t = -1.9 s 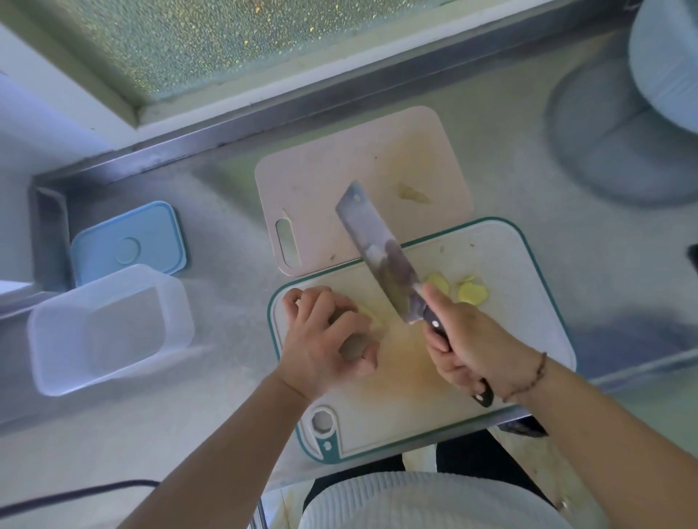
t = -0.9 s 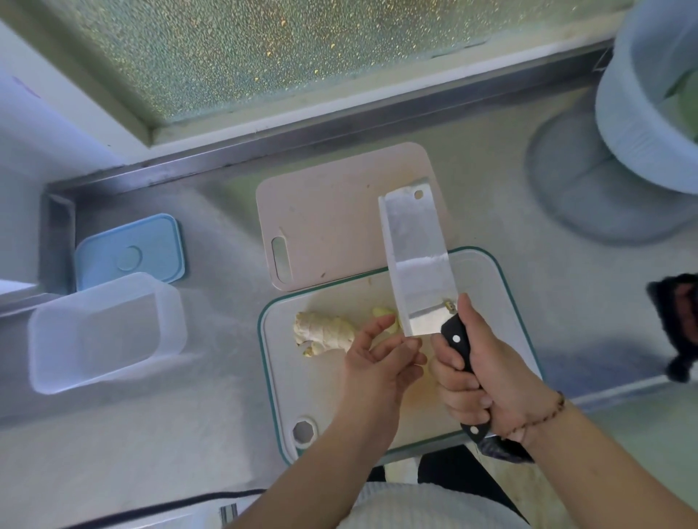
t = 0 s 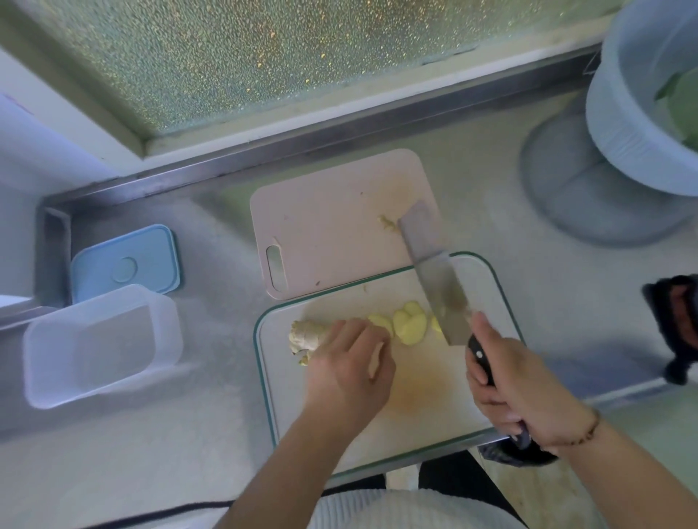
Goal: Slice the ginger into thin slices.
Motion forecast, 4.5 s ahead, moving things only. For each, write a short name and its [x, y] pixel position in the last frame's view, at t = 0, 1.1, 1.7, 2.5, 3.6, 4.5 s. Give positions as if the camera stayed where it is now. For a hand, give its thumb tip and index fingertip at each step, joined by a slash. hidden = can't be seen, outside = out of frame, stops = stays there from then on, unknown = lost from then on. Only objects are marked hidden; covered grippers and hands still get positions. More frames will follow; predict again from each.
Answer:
cleaver with black handle: [447, 300] [369, 371] [367, 370] [359, 358] [356, 337] [364, 369]
ginger root: [313, 338] [330, 354] [332, 353] [332, 353] [336, 353] [331, 357]
left hand: [384, 344]/[384, 340] [361, 365]/[357, 353] stops
right hand: [469, 311]/[486, 376] [396, 417]/[436, 447] [398, 400]/[438, 460] [381, 396]/[427, 442] [377, 360]/[416, 405] [395, 410]/[433, 460]

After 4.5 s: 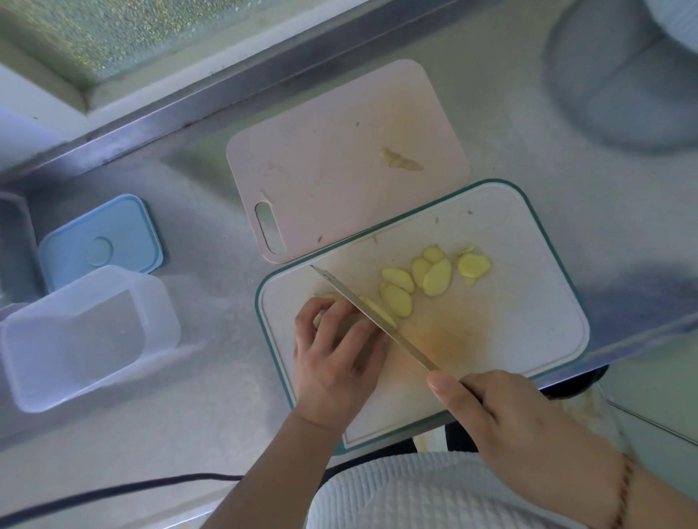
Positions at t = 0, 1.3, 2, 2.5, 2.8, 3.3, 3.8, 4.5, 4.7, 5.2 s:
cleaver with black handle: [387, 330] [368, 308] [373, 270] [439, 323] [447, 335] [470, 327] [475, 334] [427, 295] [402, 342] [398, 340]
ginger root: [347, 322] [350, 326] [359, 319] [359, 319] [359, 319] [359, 319] [359, 319] [331, 330] [333, 325] [342, 325]
oval ginger slice: [380, 312] [404, 330] [428, 306] [449, 286] [457, 298] [446, 260] [412, 276] stops
left hand: [377, 323]/[372, 317] [380, 322]/[372, 315] [372, 300]/[353, 270] [439, 298]/[429, 277] [449, 306]/[430, 289] [432, 271]/[443, 265] [304, 275]/[314, 265] [386, 327]/[369, 319] [385, 324]/[368, 316] [381, 326]/[366, 313]
right hand: [431, 375]/[481, 424] [401, 350]/[454, 388] [438, 321]/[490, 363] [438, 348]/[503, 349] [448, 354]/[511, 356] [477, 354]/[534, 365] [533, 368]/[550, 395] [453, 328]/[497, 376] [428, 369]/[481, 411] [440, 396]/[488, 428]

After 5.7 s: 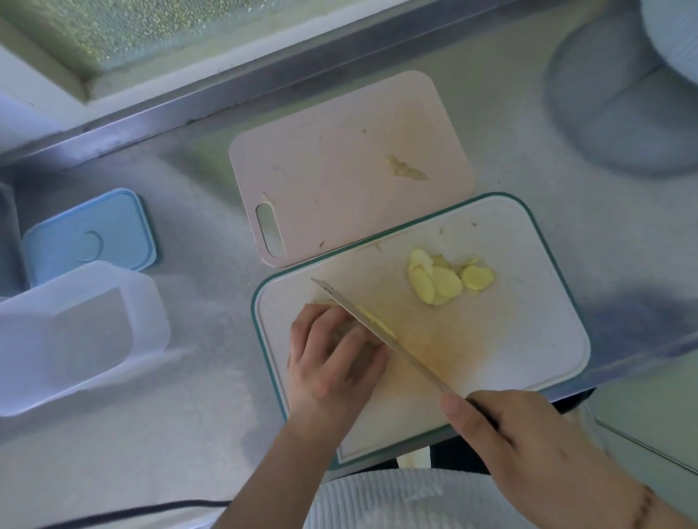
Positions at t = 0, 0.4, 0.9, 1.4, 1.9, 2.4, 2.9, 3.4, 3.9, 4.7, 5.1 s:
cleaver with black handle: [401, 351] [401, 350] [400, 344] [395, 340] [367, 312] [355, 296] [379, 332] [379, 330] [376, 331] [385, 329] [377, 331]
right hand: [449, 409]/[497, 441] [448, 405]/[502, 438] [448, 396]/[485, 426] [434, 382]/[484, 416] [397, 342]/[449, 379] [387, 332]/[441, 375] [423, 382]/[474, 418] [422, 376]/[482, 416] [425, 388]/[482, 427] [430, 370]/[487, 407] [418, 377]/[479, 415]

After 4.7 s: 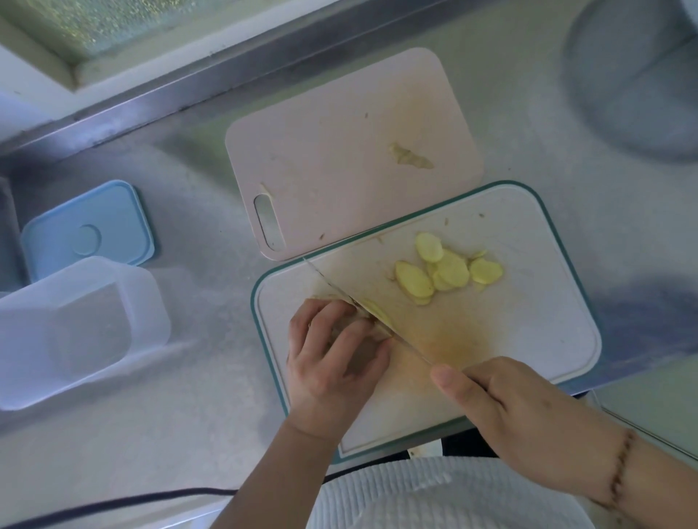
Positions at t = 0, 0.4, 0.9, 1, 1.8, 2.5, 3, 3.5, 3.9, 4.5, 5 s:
cleaver with black handle: [386, 327] [377, 329] [353, 307] [351, 308] [334, 296] [387, 299] [538, 264] [511, 283] [396, 326] [384, 350] [386, 343]
ginger root: [344, 323] [343, 326] [342, 326] [341, 327] [343, 329] [349, 327] [361, 321] [373, 315] [344, 328] [340, 332] [339, 330]
oval ginger slice: hidden [378, 315] [378, 315] [378, 315] [378, 315] [400, 296] [408, 280] [421, 270] stops
left hand: [381, 328]/[363, 321] [382, 331]/[365, 317] [385, 325]/[367, 319] [384, 327]/[365, 320] [381, 327]/[363, 320] [385, 330]/[363, 324] [415, 319]/[386, 282] [396, 295]/[378, 268] [385, 330]/[366, 322] [374, 329]/[360, 323] [375, 332]/[360, 320]
right hand: [432, 372]/[491, 409] [419, 379]/[483, 417] [397, 357]/[455, 391] [397, 358]/[452, 393] [361, 340]/[419, 379] [431, 343]/[478, 388] [601, 321]/[635, 370] [581, 338]/[618, 380] [437, 365]/[495, 400] [452, 422]/[450, 432] [443, 407]/[460, 432]

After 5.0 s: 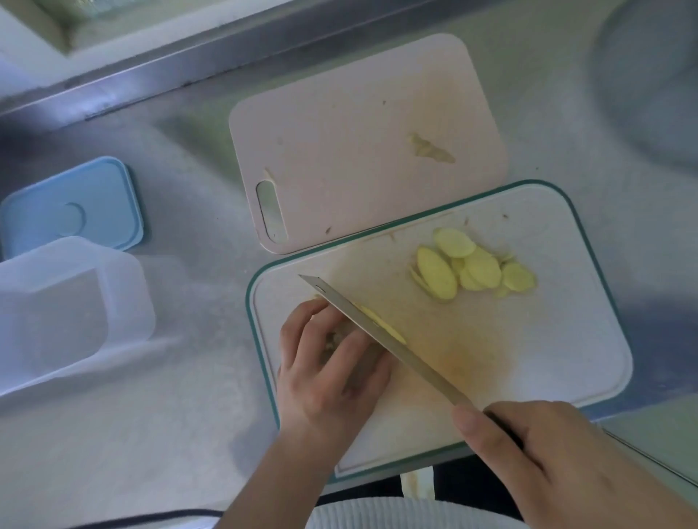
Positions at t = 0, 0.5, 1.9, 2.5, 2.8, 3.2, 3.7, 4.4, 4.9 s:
cleaver with black handle: [399, 351] [397, 342] [372, 305] [411, 349] [365, 308] [426, 300] [440, 337] [401, 355] [393, 340]
ginger root: [342, 334] [343, 332] [343, 330] [347, 328] [344, 329] [355, 326] [354, 327] [339, 336] [339, 333]
long ginger slice: hidden [389, 317] [389, 317] [389, 317] [389, 317] [427, 292] [419, 295] stops
right hand: [472, 435]/[482, 461] [459, 408]/[501, 450] [420, 355]/[482, 398] [463, 407]/[529, 448] [399, 355]/[460, 404] [473, 357]/[534, 402] [514, 413]/[548, 447] [463, 431]/[495, 451] [454, 398]/[505, 438]

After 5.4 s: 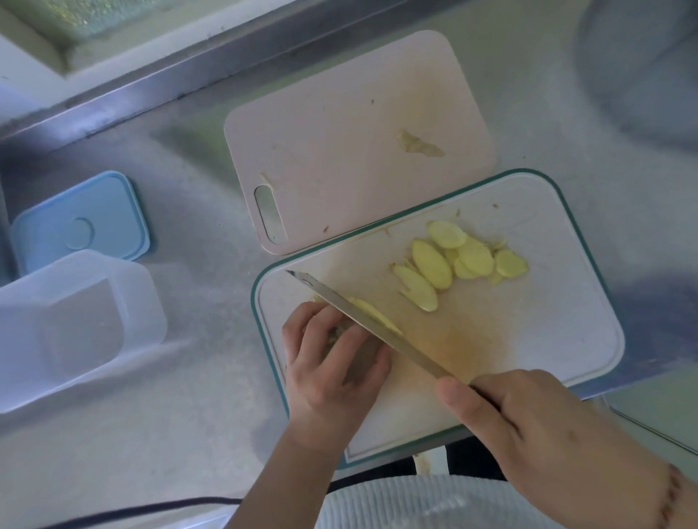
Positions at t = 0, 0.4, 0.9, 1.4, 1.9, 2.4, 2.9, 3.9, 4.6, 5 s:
cleaver with black handle: [388, 338] [389, 334] [386, 333] [384, 329] [375, 324] [377, 322] [400, 338] [355, 303] [386, 326] [343, 298]
right hand: [445, 392]/[514, 431] [445, 393]/[496, 427] [445, 390]/[483, 427] [443, 390]/[484, 426] [426, 368]/[495, 418] [432, 369]/[495, 408] [455, 369]/[500, 416] [402, 346]/[465, 387] [439, 369]/[499, 411] [377, 346]/[424, 383]

